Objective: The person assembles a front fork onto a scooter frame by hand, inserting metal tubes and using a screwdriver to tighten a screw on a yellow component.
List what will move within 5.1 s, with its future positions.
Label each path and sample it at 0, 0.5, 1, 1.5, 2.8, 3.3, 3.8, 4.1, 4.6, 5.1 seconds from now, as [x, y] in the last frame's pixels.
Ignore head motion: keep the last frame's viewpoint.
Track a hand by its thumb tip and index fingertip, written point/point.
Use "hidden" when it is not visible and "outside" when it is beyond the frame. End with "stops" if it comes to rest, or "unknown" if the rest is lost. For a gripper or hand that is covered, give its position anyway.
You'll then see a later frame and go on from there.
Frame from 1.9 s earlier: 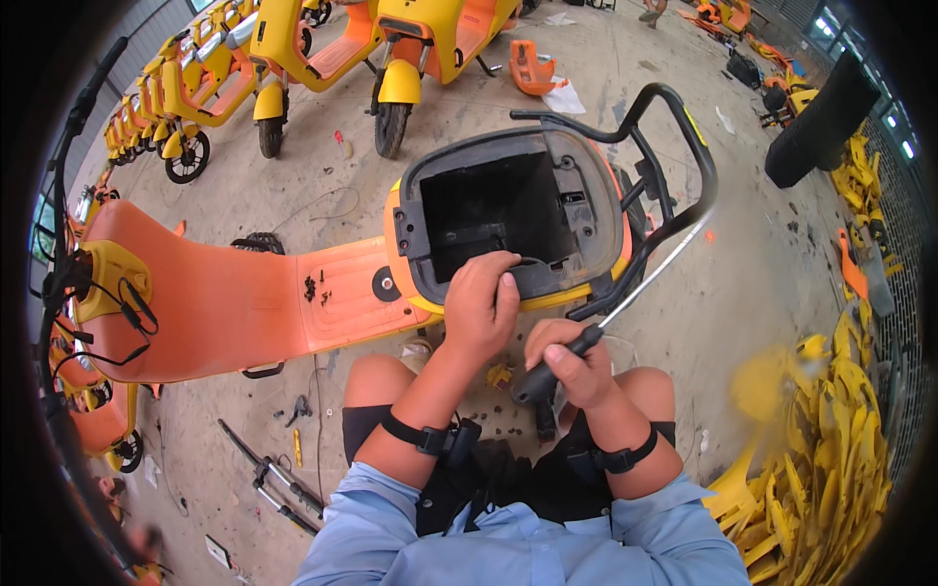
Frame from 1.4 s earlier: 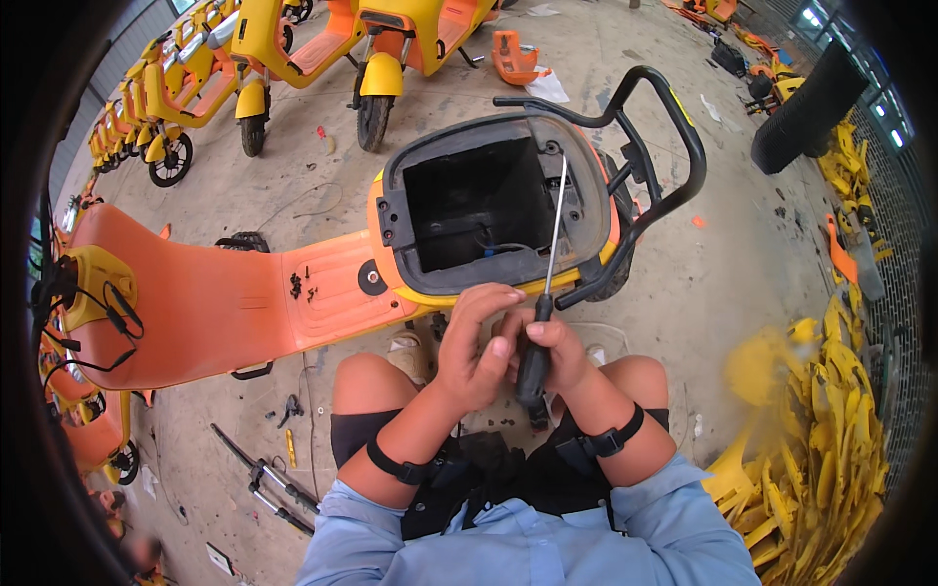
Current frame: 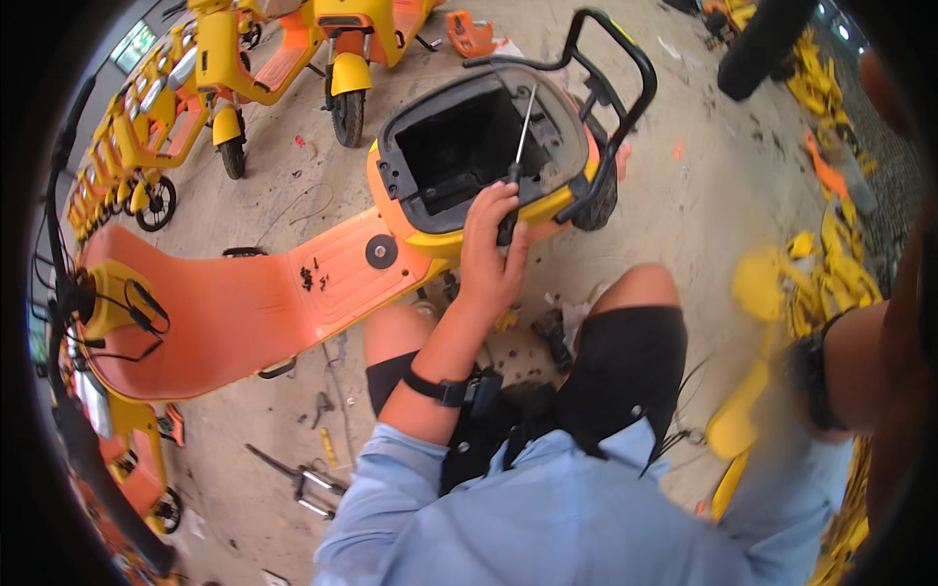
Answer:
long screwdriver with black handle: [517, 164] [516, 170] [512, 173] [528, 170] [526, 161] [490, 157] [441, 142] [432, 170] [502, 157] [468, 165]
left hand: [519, 232]/[515, 207] [517, 243]/[511, 222] [514, 240]/[508, 217] [536, 242]/[530, 218] [556, 235]/[542, 217] [480, 215]/[458, 197] [378, 192]/[381, 180] [410, 238]/[404, 223] [510, 241]/[478, 200] [506, 249]/[460, 212]

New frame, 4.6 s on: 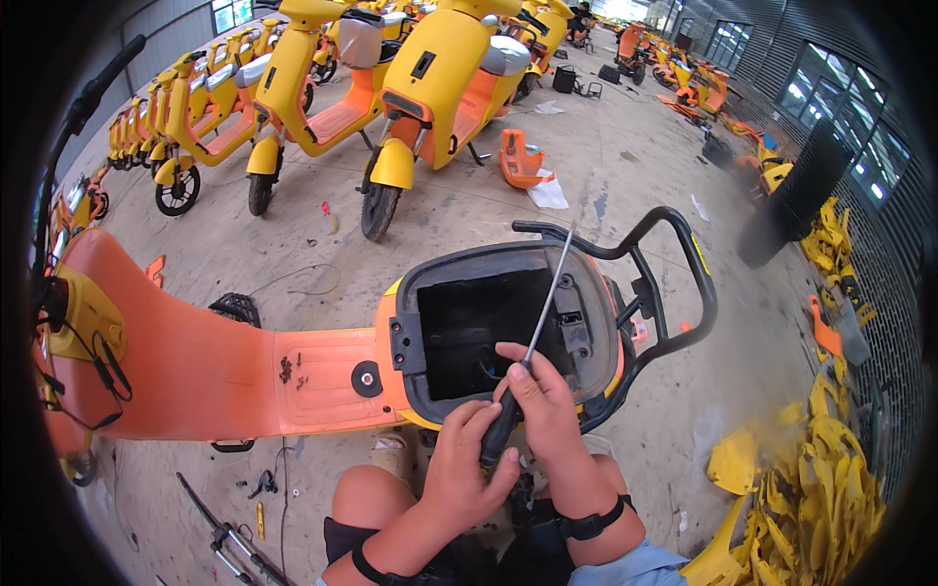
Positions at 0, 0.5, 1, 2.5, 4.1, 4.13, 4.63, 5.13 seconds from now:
long screwdriver with black handle: [528, 359] [489, 358] [396, 385] outside outside outside outside outside
left hand: [510, 452]/[490, 405] [505, 464]/[466, 408] [425, 437]/[412, 405] outside outside outside outside outside
right hand: [513, 368]/[498, 351] [483, 364]/[470, 357] [428, 420]/[414, 393] [420, 378]/[416, 341] [445, 369]/[437, 333] [446, 369]/[438, 333] [447, 375]/[439, 346] [443, 375]/[434, 351]

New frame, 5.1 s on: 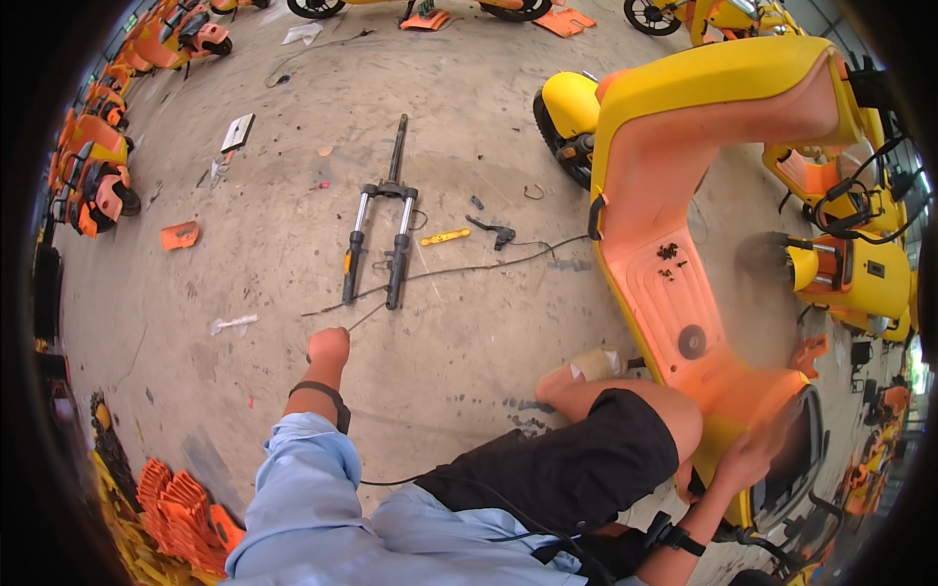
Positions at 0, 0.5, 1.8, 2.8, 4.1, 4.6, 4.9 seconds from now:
long screwdriver with black handle: [349, 330] [352, 312] [427, 307] [401, 310] [413, 308] [442, 310] [454, 297]
black and silver front fork: [385, 209] [385, 209] [385, 209] [385, 209] [419, 205] [443, 211] [458, 205]
left hand: [341, 338]/[339, 340] [345, 317]/[344, 317] [427, 313]/[420, 314] [401, 314]/[397, 313] [423, 309]/[411, 310] [447, 312]/[437, 319] [460, 300]/[450, 308]

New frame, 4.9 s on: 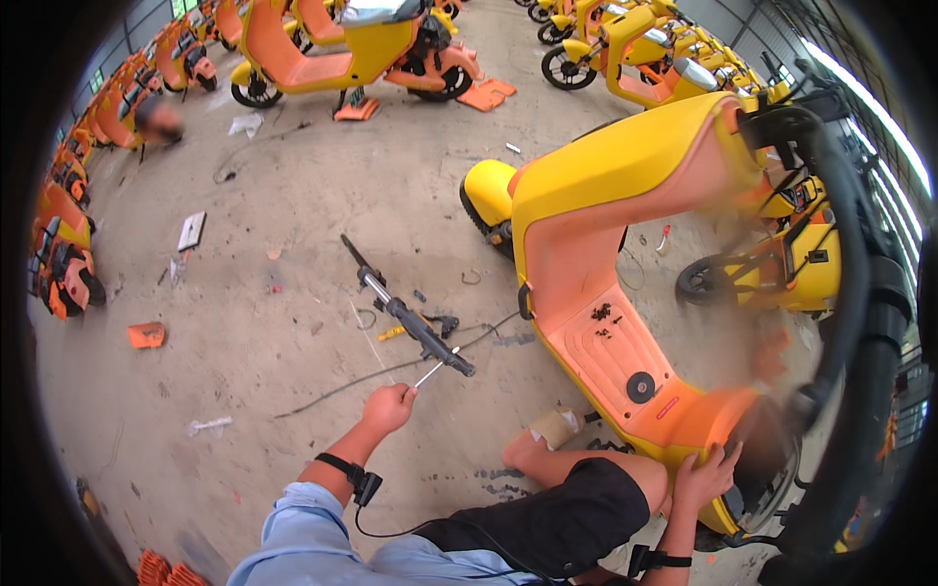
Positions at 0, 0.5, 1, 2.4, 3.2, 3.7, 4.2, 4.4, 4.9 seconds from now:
long screwdriver with black handle: [409, 390] [397, 361] [413, 376] [668, 505] [692, 492] [703, 453] [652, 357] [634, 367] [674, 391]
black and silver front fork: [399, 308] [444, 308] [500, 341] [661, 465] [682, 506] [676, 492] [665, 477] [662, 475] [622, 479]
left hand: [414, 392]/[407, 400] [413, 355]/[410, 365] [442, 349]/[439, 368] [691, 500]/[677, 506] [725, 505]/[707, 515] [732, 469]/[717, 472] [660, 358]/[655, 346] [654, 356]/[648, 354] [697, 421]/[686, 379]
right hand: [705, 457]/[725, 443] [692, 455]/[714, 443] [693, 452]/[709, 445] [708, 458]/[737, 442] [766, 496]/[761, 482] [748, 487]/[754, 480] [743, 483]/[756, 476] [741, 479]/[753, 470] [590, 535]/[583, 526]

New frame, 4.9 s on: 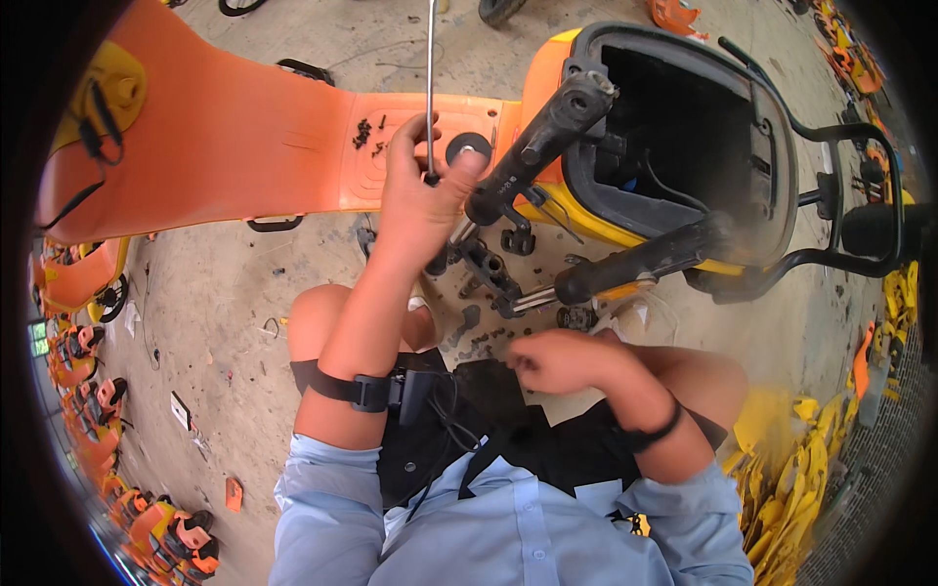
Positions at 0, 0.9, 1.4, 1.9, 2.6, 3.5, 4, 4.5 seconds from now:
long screwdriver with black handle: [431, 146] [527, 190] [524, 143] [465, 110] [413, 134] [452, 131] stops
black and silver front fork: [520, 278] [569, 283] [536, 253] [533, 265] [516, 252] [519, 244] [532, 257] [535, 269]
black box stool: [488, 390] [483, 411] [482, 410] [495, 438] stops
left hand: [481, 157]/[430, 118] [537, 204]/[516, 141] [532, 184]/[507, 141] [437, 107]/[457, 101] [420, 145]/[422, 137] [420, 76]/[423, 63] [503, 198]/[461, 141] [533, 173]/[509, 144]
right hand: [527, 379]/[519, 367] [503, 463]/[488, 462] [511, 445]/[509, 439] [593, 300]/[626, 251] [564, 306]/[566, 279] [567, 294]/[591, 246] [578, 285]/[601, 247] [569, 275]/[585, 250]

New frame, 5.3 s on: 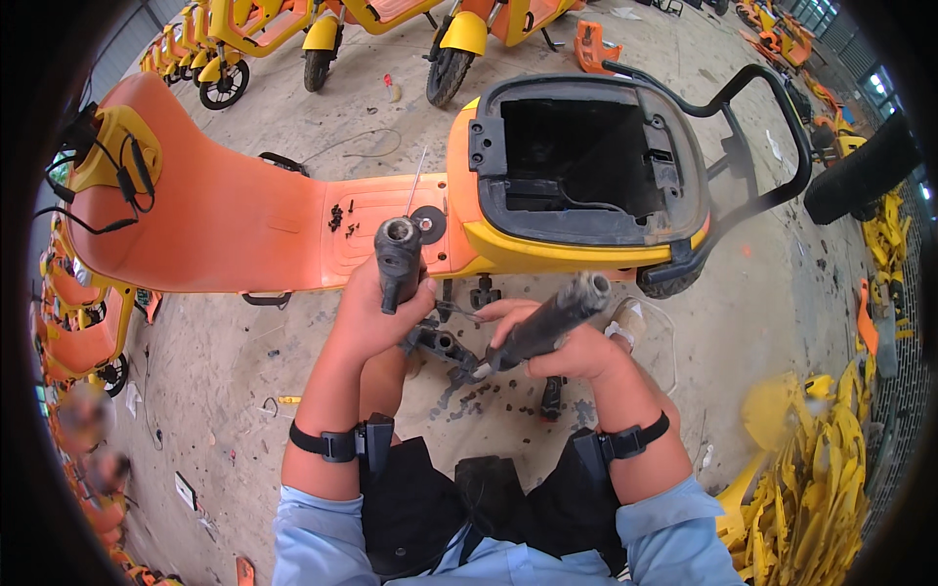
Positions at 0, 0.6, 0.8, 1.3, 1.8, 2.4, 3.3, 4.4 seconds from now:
black and silver front fork: [454, 340] [467, 347] [471, 350] [491, 345] [503, 360] [482, 374] [477, 359] [479, 354]
left hand: [428, 285]/[420, 272] [446, 302]/[430, 285] [441, 322]/[420, 312] [470, 287]/[459, 285] [485, 294]/[464, 273] [476, 312]/[463, 277] [455, 289]/[442, 295] [463, 284]/[449, 283]
right hand: [530, 372]/[502, 346] [521, 316]/[533, 318] [526, 339]/[543, 327] [548, 314]/[559, 302] [587, 236]/[601, 229] [583, 246]/[589, 236] [534, 279]/[550, 275] [556, 258]/[570, 266]

